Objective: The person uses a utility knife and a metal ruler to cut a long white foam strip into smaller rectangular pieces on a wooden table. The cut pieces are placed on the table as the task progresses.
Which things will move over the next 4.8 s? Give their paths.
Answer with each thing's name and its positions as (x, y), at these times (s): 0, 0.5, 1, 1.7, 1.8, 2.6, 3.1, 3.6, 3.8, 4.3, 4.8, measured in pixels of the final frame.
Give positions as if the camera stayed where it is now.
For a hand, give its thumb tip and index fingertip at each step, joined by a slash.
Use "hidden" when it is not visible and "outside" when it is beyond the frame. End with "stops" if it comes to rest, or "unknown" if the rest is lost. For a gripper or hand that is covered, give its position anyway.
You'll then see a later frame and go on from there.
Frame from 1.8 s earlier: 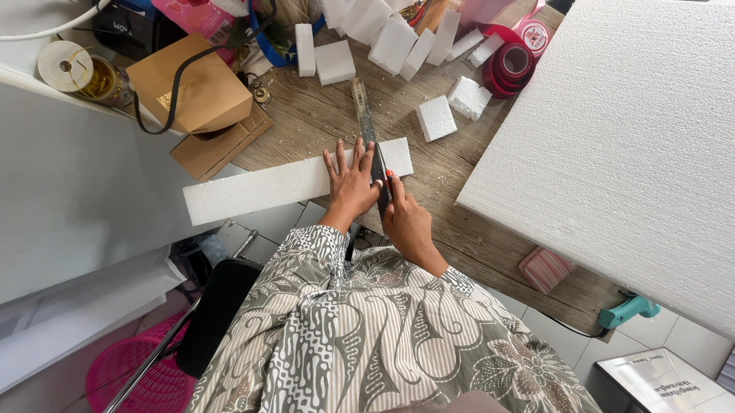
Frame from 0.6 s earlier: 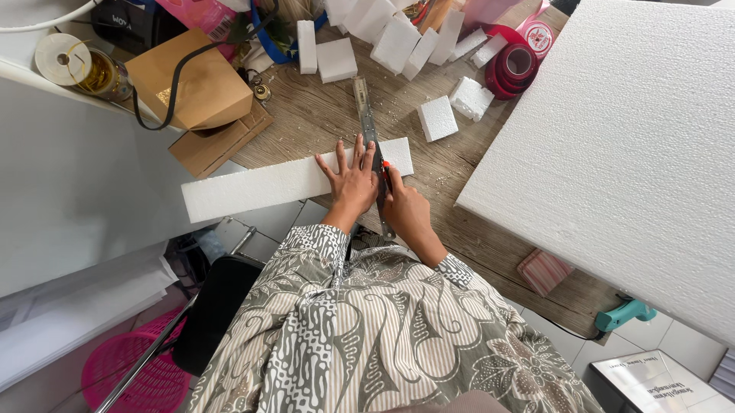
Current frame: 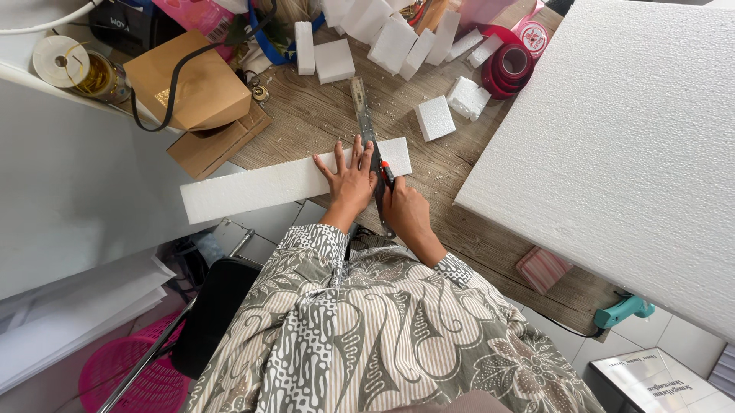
red and black utility knife: (387, 171) (387, 171) (386, 171) (389, 176) (387, 175) (389, 182) (391, 189) (393, 194) (392, 193) (393, 199) (395, 205)
right hand: (385, 191)/(396, 192) (387, 191)/(396, 189) (385, 192)/(394, 191) (388, 199)/(397, 198) (387, 197)/(394, 196) (389, 206)/(397, 204) (391, 214)/(400, 209) (392, 219)/(400, 217) (391, 214)/(400, 214) (391, 222)/(400, 222) (394, 227)/(403, 227)

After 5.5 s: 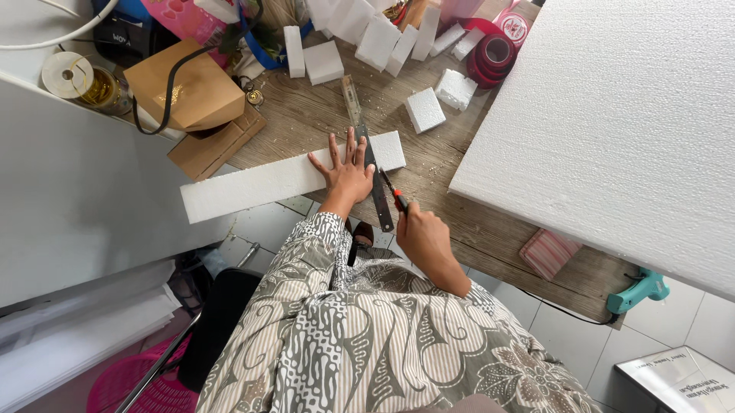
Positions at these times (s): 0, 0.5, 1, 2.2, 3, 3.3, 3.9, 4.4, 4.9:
red and black utility knife: (399, 196) (385, 169) (382, 166) (388, 186) (429, 182) (436, 153) (402, 148) (409, 132) (393, 130)
metal ruler: (366, 153) (366, 151) (367, 152) (368, 152) (366, 150) (358, 151) (350, 154) stops
small white foam block: hidden hidden hidden hidden (401, 154) (401, 154) (383, 147) (382, 148) (370, 151)
left hand: (371, 167)/(362, 140) (372, 167)/(363, 140) (372, 167)/(363, 140) (371, 168)/(363, 141) (371, 165)/(361, 136) (363, 166)/(352, 137) (358, 169)/(349, 137) (354, 170)/(356, 142) (367, 186)/(349, 136)
right hand: (398, 218)/(410, 221) (385, 186)/(393, 189) (383, 185)/(391, 185) (388, 205)/(397, 204) (424, 202)/(427, 201) (429, 163)/(431, 173) (376, 168)/(403, 161) (383, 142)/(405, 143) (377, 148)/(392, 140)

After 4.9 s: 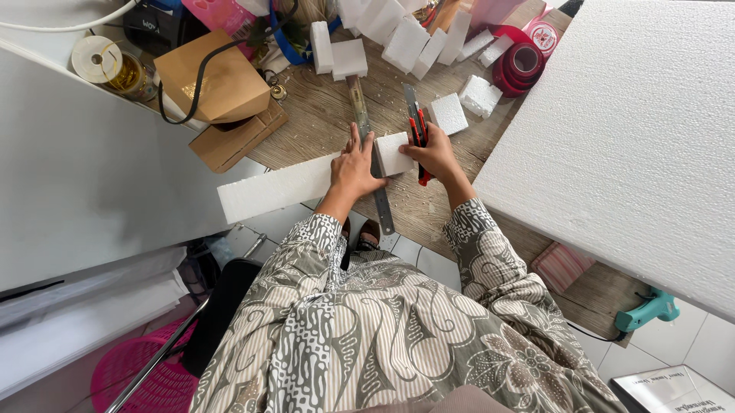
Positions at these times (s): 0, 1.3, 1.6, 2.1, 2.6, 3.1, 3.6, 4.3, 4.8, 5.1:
red and black utility knife: (417, 132) (414, 129) (413, 130) (414, 131) (413, 130) (411, 132) (410, 131) (408, 131) (413, 135) (409, 180)
left hand: (386, 186)/(372, 135) (366, 182)/(368, 146) (372, 182)/(363, 147) stops
right hand: (399, 150)/(415, 142) (398, 149)/(413, 140) (398, 148)/(413, 139) (398, 148)/(413, 140) (397, 148)/(414, 140) (398, 148)/(414, 139) (399, 149)/(415, 139) (400, 147)/(413, 138) (402, 152)/(418, 146) (409, 184)/(401, 173)

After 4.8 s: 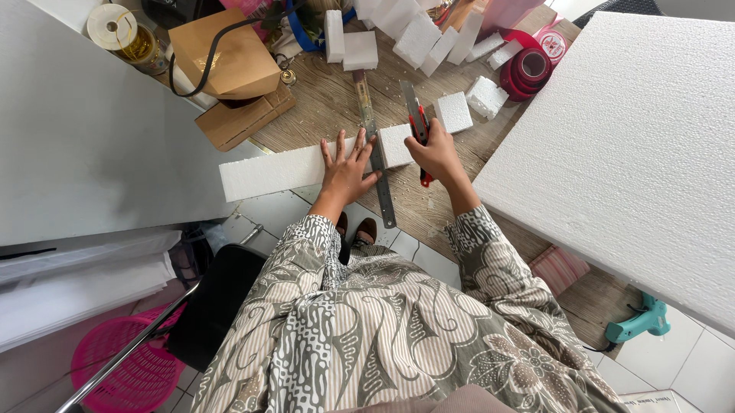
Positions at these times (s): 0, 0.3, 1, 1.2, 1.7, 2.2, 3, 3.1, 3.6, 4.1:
red and black utility knife: (418, 128) (411, 170) (410, 166) (390, 171) (389, 169) (389, 169) (389, 166) (388, 165) (386, 161) (385, 159)
right hand: (406, 144)/(422, 140) (410, 173)/(404, 163) (408, 190)/(413, 167) (389, 196)/(391, 172) (387, 194)/(393, 174) (389, 191)/(393, 174) (389, 188)/(391, 171) (388, 187)/(390, 170) (387, 182)/(387, 165) (385, 180)/(387, 168)

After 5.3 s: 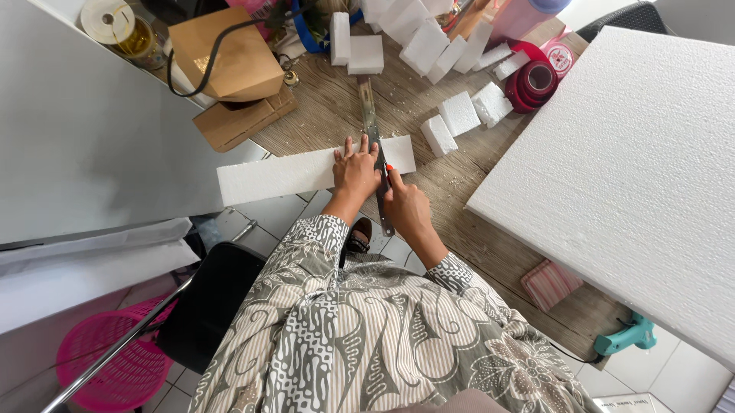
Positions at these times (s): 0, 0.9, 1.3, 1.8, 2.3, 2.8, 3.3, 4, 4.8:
red and black utility knife: (390, 172) (393, 178) (393, 179) (395, 186) (397, 193) (397, 197) (397, 201) (412, 206) (394, 173)
right hand: (390, 193)/(390, 179) (394, 200)/(394, 186) (394, 202)/(394, 186) (395, 210)/(394, 192) (396, 217)/(397, 201) (400, 220)/(398, 202) (397, 223)/(397, 208) (410, 230)/(414, 215) (391, 192)/(395, 180)

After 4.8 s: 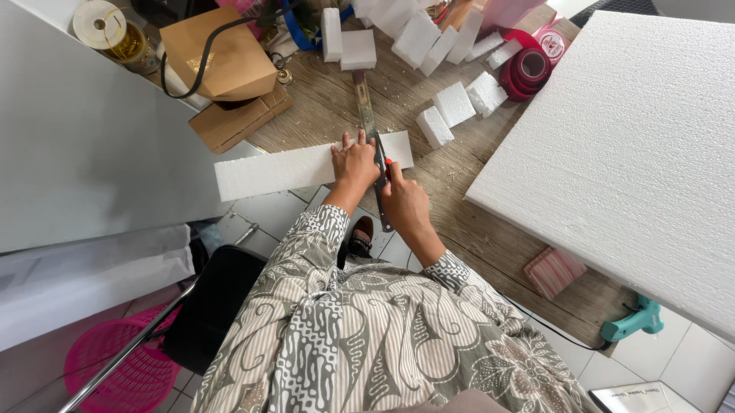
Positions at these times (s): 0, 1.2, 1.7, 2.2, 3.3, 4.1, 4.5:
red and black utility knife: (389, 166) (392, 192) (399, 204) (426, 169) (419, 111) (419, 131) (425, 125)
metal ruler: (373, 149) (374, 148) (374, 150) (379, 147) (360, 151) (358, 146) (360, 144)
long white foam strip: (314, 165) (314, 164) (314, 166) (321, 163) (333, 165) stops
small white foam block: hidden hidden hidden (418, 122) (410, 121) (400, 143) (402, 145)
left hand: (371, 161)/(374, 141) (374, 162)/(372, 142) (375, 165)/(373, 142) (387, 162)/(377, 137) (372, 167)/(359, 141) (378, 173)/(352, 135) (378, 172)/(354, 132)
right hand: (388, 186)/(391, 173) (394, 216)/(396, 196) (400, 226)/(400, 208) (424, 193)/(429, 174) (412, 134)/(433, 127) (393, 161)/(425, 151) (401, 145)/(428, 146)

